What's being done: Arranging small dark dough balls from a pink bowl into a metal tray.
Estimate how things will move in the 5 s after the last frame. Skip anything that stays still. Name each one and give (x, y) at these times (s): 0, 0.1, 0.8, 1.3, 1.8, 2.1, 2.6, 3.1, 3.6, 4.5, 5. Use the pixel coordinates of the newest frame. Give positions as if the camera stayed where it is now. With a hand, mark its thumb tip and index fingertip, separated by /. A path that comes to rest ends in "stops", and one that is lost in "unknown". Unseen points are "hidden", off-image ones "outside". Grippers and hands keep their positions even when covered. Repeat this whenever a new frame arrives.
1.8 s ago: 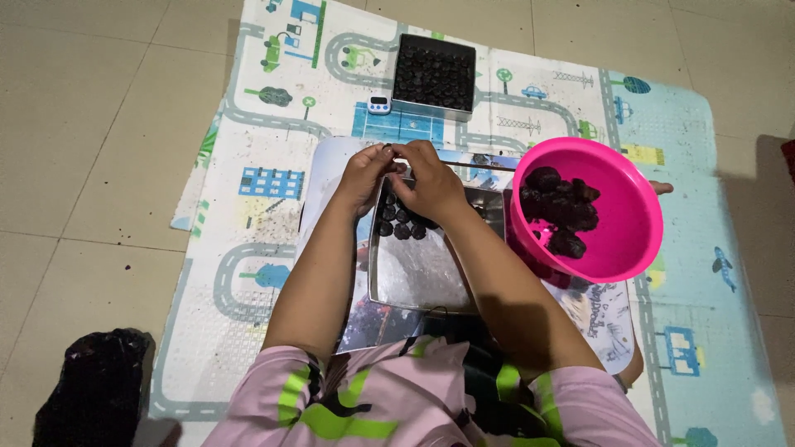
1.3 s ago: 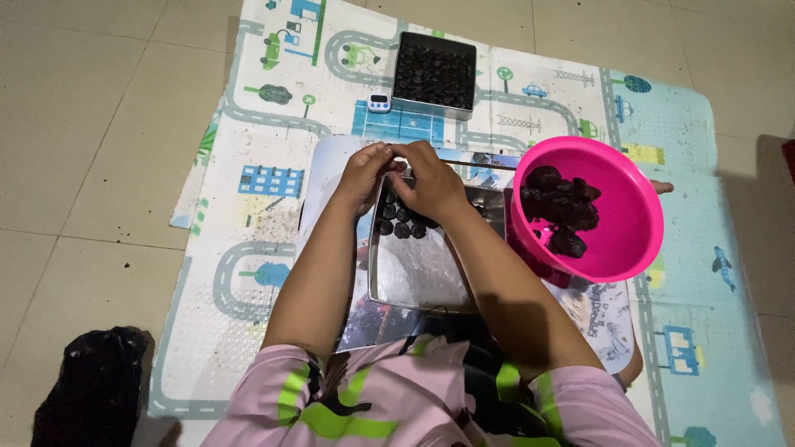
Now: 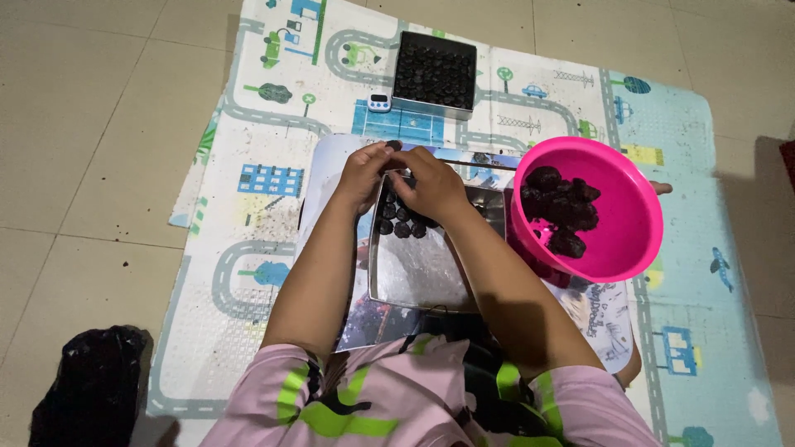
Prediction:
right hand: (395, 176)/(393, 157) (395, 176)/(393, 158) (395, 174)/(392, 156) (395, 175)/(393, 154) (396, 174)/(392, 152) (396, 174)/(392, 153) (403, 161)/(405, 145) (405, 158)/(407, 152) (403, 160)/(406, 151) (407, 158)/(404, 150) (407, 161)/(400, 151)

